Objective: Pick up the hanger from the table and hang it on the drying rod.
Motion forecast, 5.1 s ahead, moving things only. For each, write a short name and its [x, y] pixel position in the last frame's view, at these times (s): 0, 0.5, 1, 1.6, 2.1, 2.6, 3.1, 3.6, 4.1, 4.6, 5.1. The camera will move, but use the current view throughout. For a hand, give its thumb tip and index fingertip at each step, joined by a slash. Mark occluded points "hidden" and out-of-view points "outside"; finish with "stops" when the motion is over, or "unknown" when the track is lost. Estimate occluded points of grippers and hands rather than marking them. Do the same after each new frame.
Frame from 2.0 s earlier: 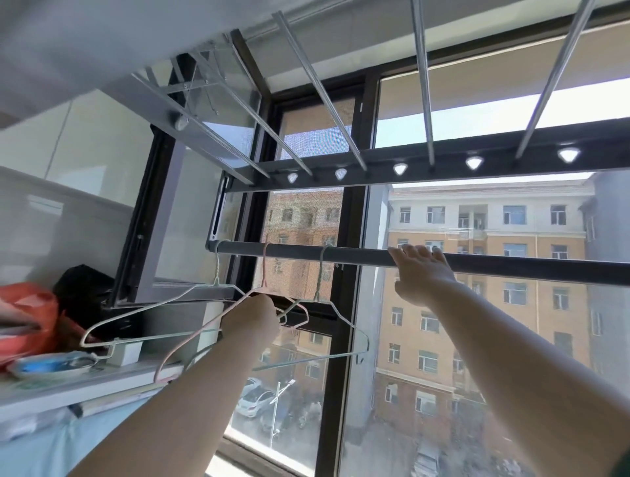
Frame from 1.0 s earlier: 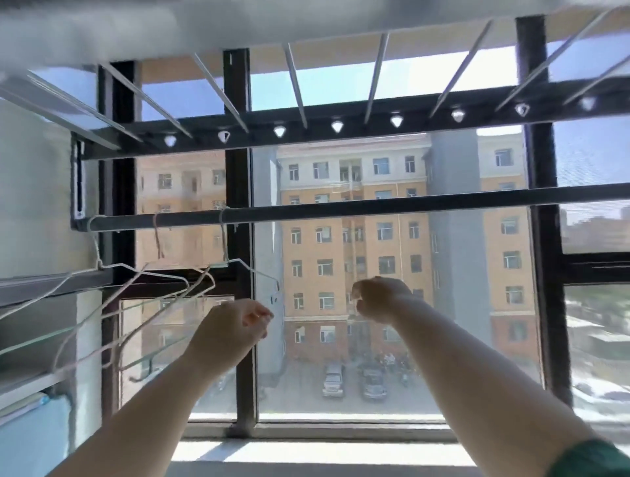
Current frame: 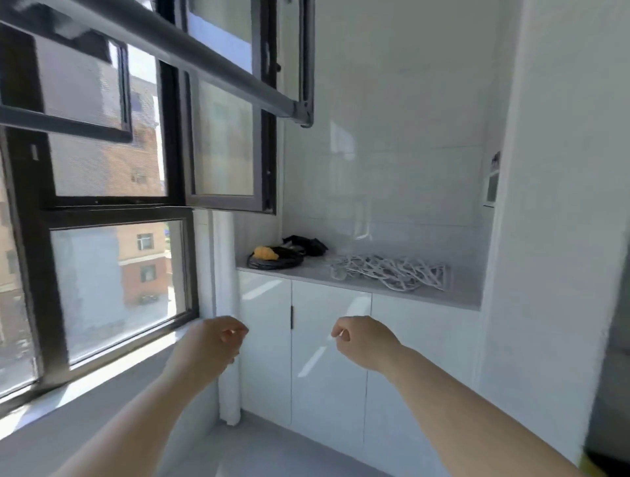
green wire hanger: hidden hidden [378, 269] [378, 269] [378, 269] [371, 261] [378, 262] [371, 254] [377, 253] [352, 248] [267, 282]
left hand: [238, 331]/[248, 338] [336, 292]/[343, 293] [375, 284]/[378, 288] [376, 277]/[378, 280] [395, 273]/[379, 275] [376, 270]/[382, 271] [377, 265]/[374, 264] [369, 262]/[365, 258] [366, 259]/[367, 256] [335, 253]/[336, 248] [239, 298]/[258, 294]
right hand: [339, 331]/[329, 331] [410, 306]/[403, 307] [442, 299]/[438, 295] [419, 291]/[419, 299] [418, 291]/[417, 298] [419, 292]/[417, 298] [420, 292]/[418, 299] [419, 293]/[418, 301] [420, 287]/[415, 284] [373, 239]/[375, 223] [282, 253]/[275, 255]

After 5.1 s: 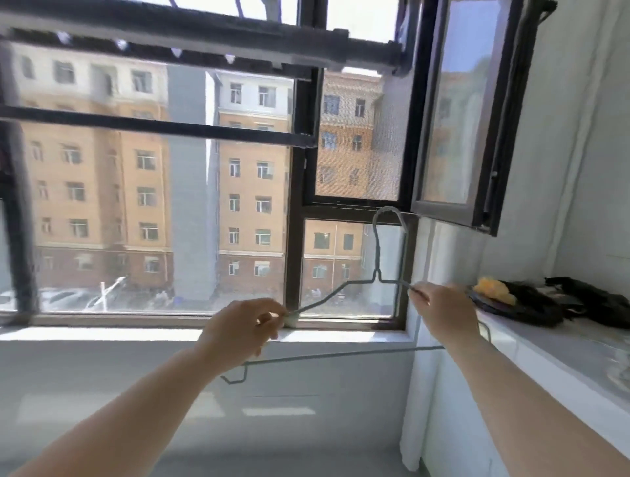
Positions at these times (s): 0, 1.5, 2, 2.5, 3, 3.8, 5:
green wire hanger: [372, 317] outside outside outside outside outside outside
left hand: [283, 316]/[291, 321] outside outside outside outside outside [75, 262]/[89, 271]
right hand: [411, 286]/[409, 286] outside outside outside outside outside [149, 278]/[159, 285]

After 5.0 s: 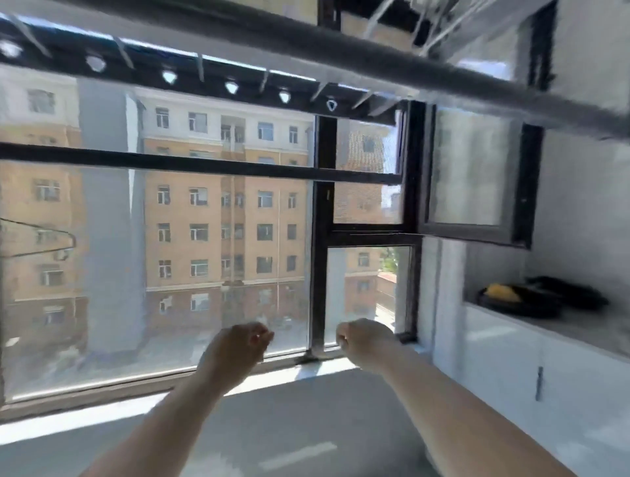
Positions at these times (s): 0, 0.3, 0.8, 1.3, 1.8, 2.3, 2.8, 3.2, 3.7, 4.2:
white plastic hanger: hidden hidden hidden outside outside outside outside outside outside [594, 308]
left hand: [271, 324]/[273, 332] [503, 362]/[513, 380] outside outside outside outside outside outside outside [564, 312]/[587, 318]
right hand: [343, 329]/[339, 335] [626, 393]/[620, 406] outside outside outside outside outside outside outside outside/[627, 282]

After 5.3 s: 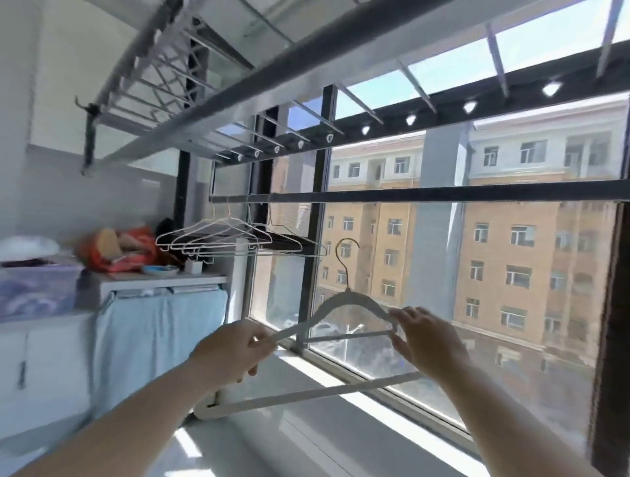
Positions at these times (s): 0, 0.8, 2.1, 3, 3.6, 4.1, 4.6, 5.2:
white plastic hanger: [345, 349] [259, 259] [298, 243] stops
left hand: [278, 337]/[272, 351] [225, 249]/[222, 254] [262, 230]/[263, 232] [256, 232]/[257, 231] [264, 255]/[269, 259] [436, 386]/[465, 409] unknown
right hand: [388, 324]/[384, 303] [312, 242]/[313, 223] [331, 211]/[333, 186] [324, 219]/[326, 192] [324, 252]/[331, 246] outside unknown

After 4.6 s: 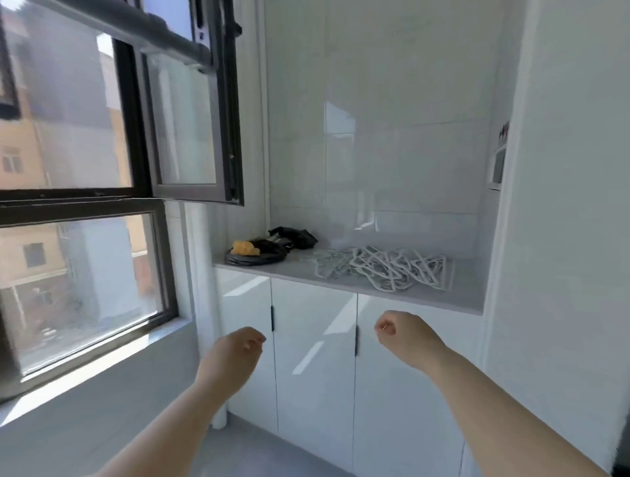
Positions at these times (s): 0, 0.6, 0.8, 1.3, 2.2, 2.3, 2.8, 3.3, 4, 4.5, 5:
white plastic hanger: hidden [373, 262] [373, 262] [373, 262] [370, 262] [369, 262] [359, 262] [361, 254] [290, 282] [70, 355] outside
left hand: [251, 338]/[266, 336] [348, 293]/[351, 288] [363, 289]/[363, 286] [375, 268]/[366, 264] [367, 267]/[356, 264] [365, 267]/[359, 267] [351, 267]/[357, 267] [348, 255]/[355, 255] [261, 283]/[272, 284] [28, 357]/[50, 359] outside
right hand: [380, 326]/[372, 329] [421, 304]/[421, 295] [422, 300]/[427, 287] [409, 277]/[416, 273] [410, 292]/[415, 298] [410, 292]/[414, 298] [412, 294]/[415, 301] [412, 287]/[416, 284] [312, 257]/[307, 244] [125, 295]/[109, 281] outside

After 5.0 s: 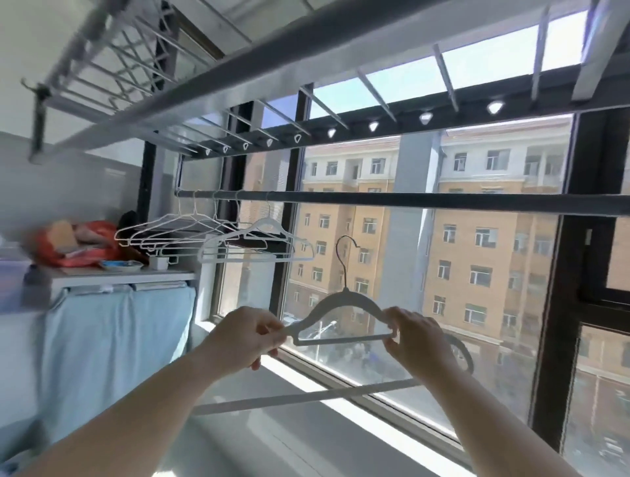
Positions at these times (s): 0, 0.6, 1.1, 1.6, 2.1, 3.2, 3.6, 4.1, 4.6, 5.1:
white plastic hanger: [340, 349] [287, 287] [282, 246] [299, 242] [303, 251] [311, 252] [311, 252] hidden hidden hidden
left hand: [290, 333]/[290, 339] [240, 272]/[240, 276] [234, 230]/[243, 225] [248, 224]/[259, 220] [253, 233]/[263, 230] [276, 256]/[283, 258] [385, 325]/[395, 332] unknown
right hand: [382, 325]/[377, 306] [316, 272]/[315, 252] [327, 217]/[330, 189] [335, 215]/[336, 185] [332, 216]/[335, 189] [345, 240]/[351, 217] [467, 352]/[471, 354] unknown

